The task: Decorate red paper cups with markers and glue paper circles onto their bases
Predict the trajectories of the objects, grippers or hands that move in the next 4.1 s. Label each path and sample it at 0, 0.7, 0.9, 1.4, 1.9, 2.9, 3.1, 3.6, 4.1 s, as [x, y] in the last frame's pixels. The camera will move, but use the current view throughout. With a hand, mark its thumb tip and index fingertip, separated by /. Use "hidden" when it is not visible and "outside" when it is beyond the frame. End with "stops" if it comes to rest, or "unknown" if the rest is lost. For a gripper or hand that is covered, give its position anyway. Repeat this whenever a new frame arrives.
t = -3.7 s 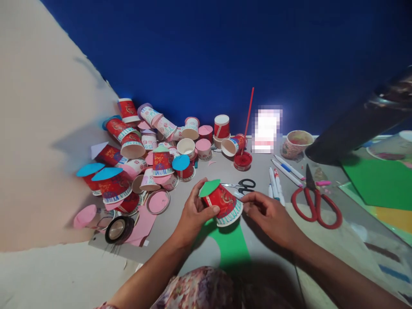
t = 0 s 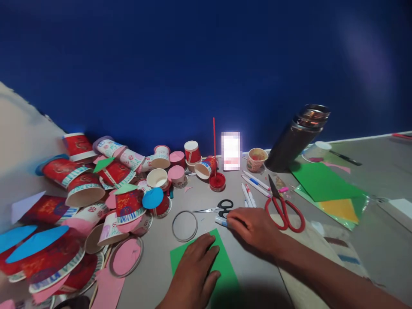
red paper cup with white base: [192, 152] [189, 155] [189, 156] [189, 151] [188, 147] [217, 196] [221, 193] [229, 183] [226, 188]
red paper cup with white base: hidden hidden hidden hidden hidden [200, 207] [200, 204] [189, 134] [189, 139]
left hand: [215, 272]/[220, 250] [222, 293]/[225, 255] [227, 288]/[223, 257] [222, 282]/[221, 254] [190, 216]/[194, 204] [202, 217]/[203, 218] [197, 215]/[199, 227] [180, 142]/[185, 145] [181, 139]/[181, 141]
right hand: [230, 218]/[228, 225] [180, 150]/[198, 145] [178, 151]/[197, 148] [180, 146]/[197, 143] [178, 140]/[196, 138] [223, 183]/[224, 199] [228, 179]/[228, 195] [239, 168]/[238, 177] [234, 171]/[232, 183]

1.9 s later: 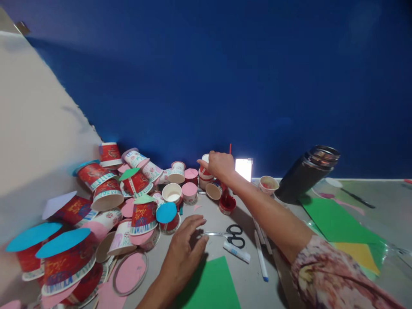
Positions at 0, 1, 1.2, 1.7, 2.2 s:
red paper cup with white base: [205, 166] [234, 219] [238, 216] [245, 207] [243, 212]
red paper cup with white base: hidden [218, 227] [219, 224] [210, 154] [207, 158]
left hand: [204, 235]/[208, 223] [221, 238]/[221, 240] [215, 235]/[216, 248] [201, 161]/[204, 164] [199, 158]/[198, 159]
right hand: [198, 158]/[213, 158] [242, 206]/[239, 223] [246, 204]/[243, 219] [256, 194]/[253, 202] [251, 196]/[246, 208]

